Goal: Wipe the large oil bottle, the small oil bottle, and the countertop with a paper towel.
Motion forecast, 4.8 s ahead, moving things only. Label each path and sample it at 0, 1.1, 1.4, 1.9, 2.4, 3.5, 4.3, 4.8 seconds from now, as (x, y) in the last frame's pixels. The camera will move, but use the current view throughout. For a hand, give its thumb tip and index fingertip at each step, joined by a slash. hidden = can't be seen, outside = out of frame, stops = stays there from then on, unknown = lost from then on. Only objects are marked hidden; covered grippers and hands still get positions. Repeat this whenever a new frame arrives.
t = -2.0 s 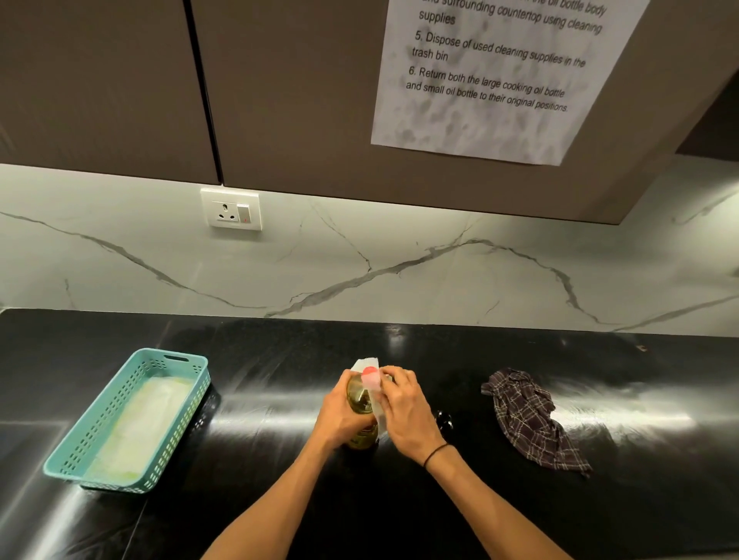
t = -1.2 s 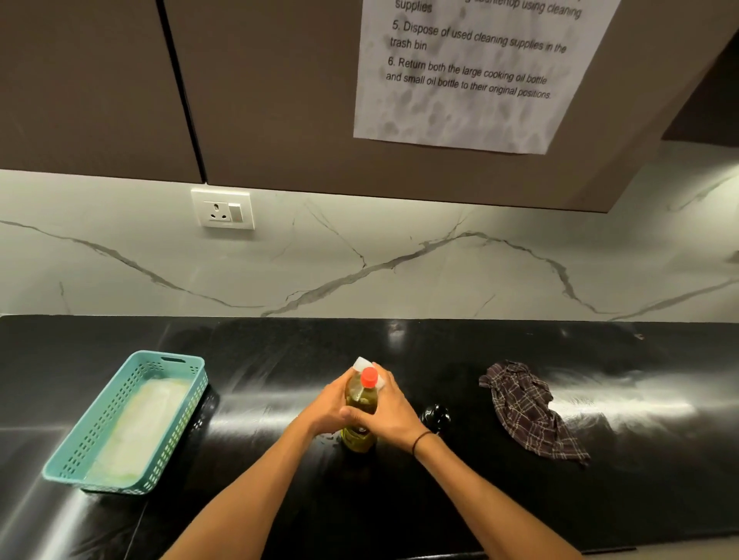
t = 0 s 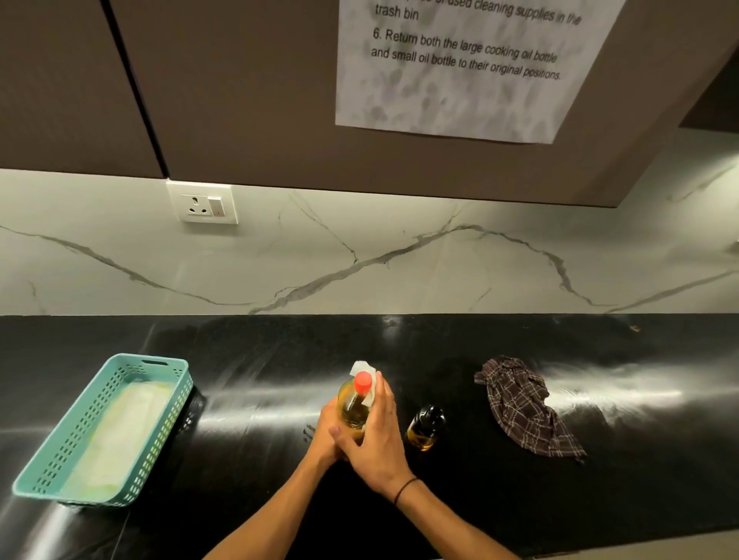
large oil bottle with red cap: (354, 408) (324, 378) (324, 367) (308, 356) (314, 338) (314, 325) (311, 308) (313, 307)
white paper towel: (365, 372) (324, 337) (358, 324) (364, 381) (338, 366) (364, 391) (346, 395) (329, 396)
left hand: (378, 415)/(371, 404) (348, 355)/(325, 356) (356, 348)/(330, 339) (344, 337)/(307, 307) (357, 353)/(330, 299) (343, 294)/(324, 267) (344, 278)/(320, 255) (349, 283)/(318, 253)
right hand: (328, 421)/(380, 369) (345, 396)/(334, 322) (341, 391)/(340, 330) (331, 440)/(342, 374) (299, 415)/(335, 346) (405, 377)/(363, 363) (404, 366)/(332, 366) (395, 359)/(322, 356)

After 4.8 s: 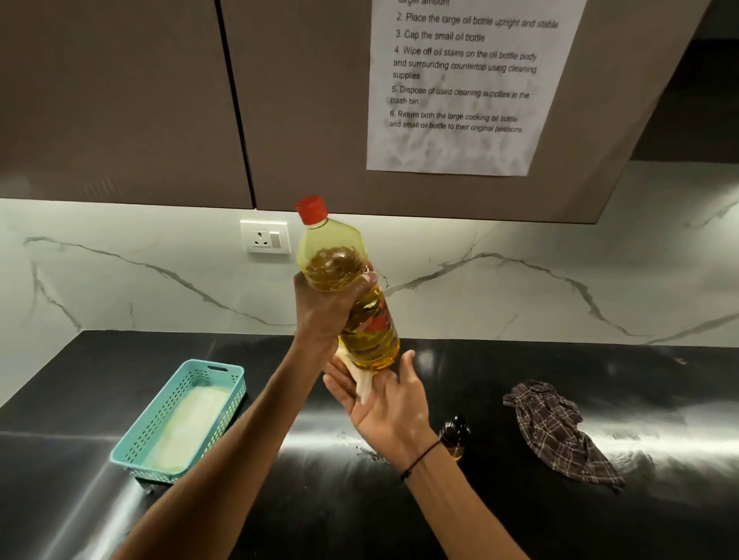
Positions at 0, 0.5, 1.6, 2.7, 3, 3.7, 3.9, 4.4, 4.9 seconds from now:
large oil bottle with red cap: (349, 293) (334, 309) (345, 318) (283, 388) (277, 384) (272, 382) (274, 381) (298, 376) (298, 384)
white paper towel: (360, 378) (401, 376) (357, 397) (392, 383) (327, 431) (351, 427) (390, 410) (389, 432) (401, 409)
left hand: (374, 273)/(353, 257) (355, 289)/(340, 275) (363, 295)/(343, 283) (304, 377)/(286, 357) (299, 373)/(283, 353) (294, 372)/(277, 356) (294, 372)/(279, 355) (318, 367)/(305, 346) (318, 376)/(306, 358)
right hand: (414, 349)/(355, 347) (410, 368)/(401, 366) (399, 386)/(382, 373) (379, 403)/(396, 382) (317, 472)/(322, 435) (343, 462)/(357, 425) (369, 439)/(391, 412) (368, 464)/(393, 433) (378, 435)/(401, 411)

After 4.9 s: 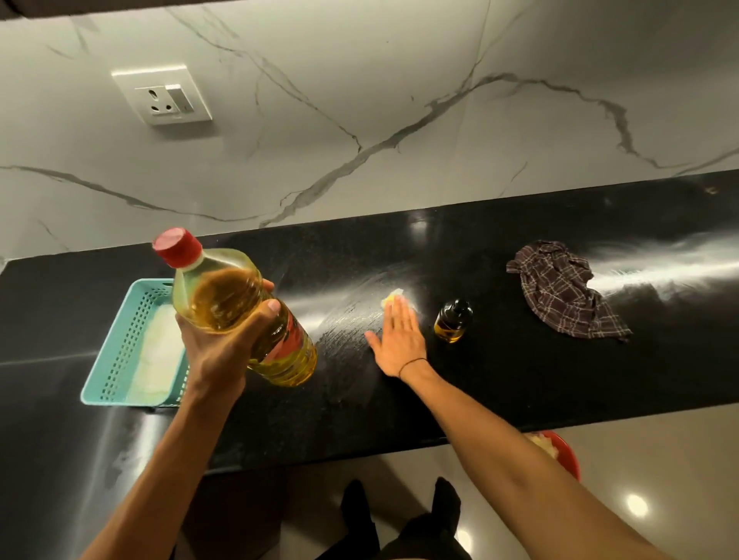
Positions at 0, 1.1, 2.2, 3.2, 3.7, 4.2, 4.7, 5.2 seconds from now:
large oil bottle with red cap: (244, 315) (207, 305) (208, 295) (300, 293) (350, 289) stops
white paper towel: (393, 299) (356, 277) (311, 357) (342, 405) (438, 386) (490, 379) (516, 371) (493, 303)
left hand: (269, 301)/(250, 276) (228, 291)/(208, 269) (235, 284)/(210, 264) (323, 286)/(294, 261) (374, 292)/(347, 268) (396, 378)/(372, 354) (481, 347)/(449, 314) (485, 325)/(466, 318)
right hand: (370, 331)/(393, 300) (346, 310)/(359, 277) (317, 406)/(313, 358) (352, 457)/(345, 410) (439, 387)/(442, 377) (497, 377)/(499, 374) (523, 368)/(526, 369) (501, 309)/(499, 305)

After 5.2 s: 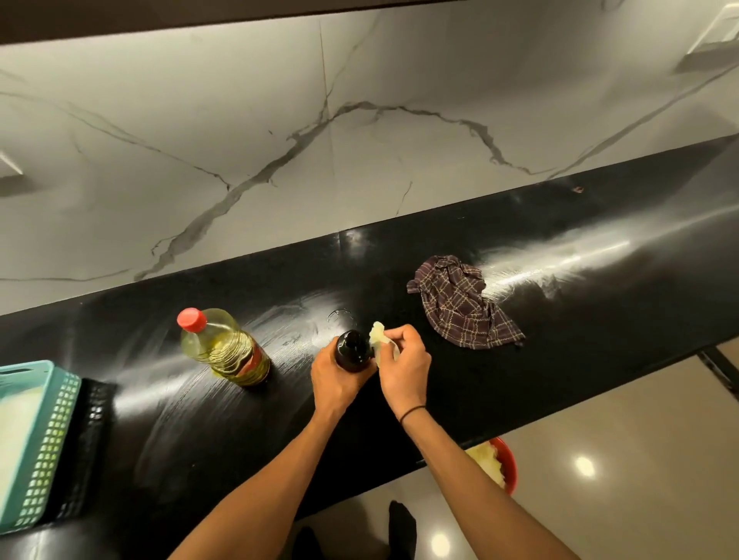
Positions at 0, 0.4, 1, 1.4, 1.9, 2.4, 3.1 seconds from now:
white paper towel: (379, 339) (357, 351) (368, 363) (371, 353) (346, 356) (355, 337) (294, 352)
small dark oil bottle with black cap: (353, 351) (333, 349) (337, 359) (338, 349) (320, 334) (323, 317) (312, 309)
left hand: (379, 361)/(360, 356) (364, 364)/(352, 349) (376, 389)/(355, 354) (373, 386)/(361, 352) (358, 371)/(352, 344) (363, 359)/(344, 324) (318, 339)/(317, 340)
right hand: (388, 343)/(385, 341) (364, 384)/(360, 336) (376, 372)/(371, 363) (376, 368)/(375, 366) (355, 370)/(355, 339) (354, 367)/(357, 317) (303, 376)/(302, 367)

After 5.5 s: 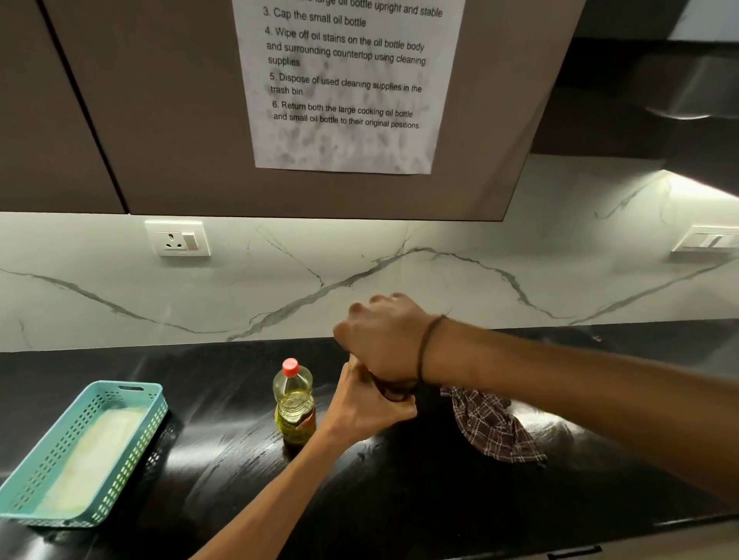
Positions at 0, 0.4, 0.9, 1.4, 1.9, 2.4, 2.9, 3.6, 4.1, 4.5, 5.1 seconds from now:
white paper towel: hidden hidden (398, 355) (403, 339) (387, 351) (382, 379) (364, 394) (385, 396) (393, 419) (408, 471) (366, 387)
small dark oil bottle with black cap: (394, 388) (388, 366) (370, 347) (368, 346) (355, 337) (356, 341) (362, 334) (362, 353) (352, 363) (329, 438) (315, 454)
left hand: (410, 407)/(392, 376) (410, 404)/(372, 325) (397, 382)/(359, 323) (395, 380)/(369, 323) (390, 350)/(372, 305) (386, 348)/(378, 329) (393, 339)/(389, 318) (395, 361)/(390, 346) (385, 373)/(376, 357) (363, 456)/(343, 421) (352, 472)/(329, 440)
right hand: (354, 351)/(356, 345) (393, 339)/(388, 344) (396, 344)/(394, 335) (400, 343)/(405, 340) (384, 360)/(385, 352) (383, 372)/(372, 369) (370, 390)/(362, 381) (386, 390)/(374, 383) (394, 422)/(391, 410) (418, 469)/(416, 470) (376, 384)/(373, 384)

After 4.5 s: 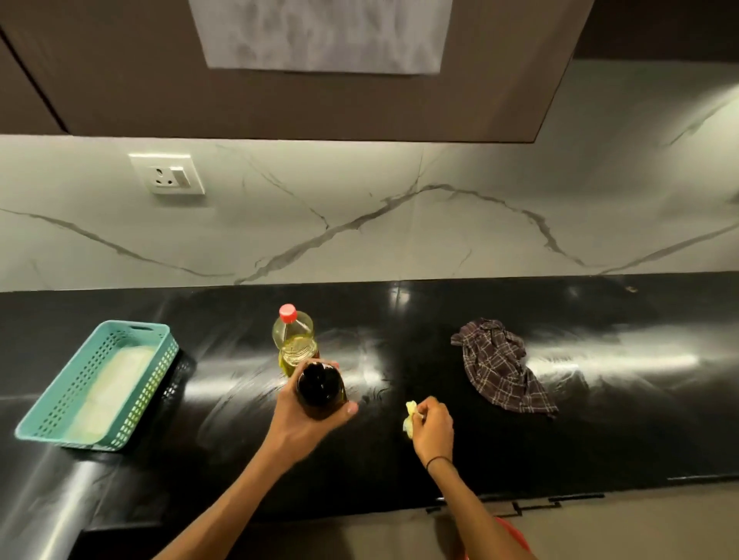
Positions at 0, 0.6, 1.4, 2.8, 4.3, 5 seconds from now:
white paper towel: (410, 419) (372, 335) (348, 385) (434, 386) (426, 412) (448, 418)
small dark oil bottle with black cap: (321, 389) (315, 394) (333, 373) (342, 387) (370, 378) (382, 387)
left hand: (356, 409)/(337, 372) (346, 422)/(326, 389) (358, 394)/(342, 370) (367, 402)/(347, 380) (389, 399)/(366, 362) (447, 420)/(441, 413)
right hand: (420, 417)/(418, 419) (383, 332)/(380, 332) (362, 389)/(355, 386) (446, 391)/(442, 375) (431, 409)/(433, 399) (446, 423)/(449, 408)

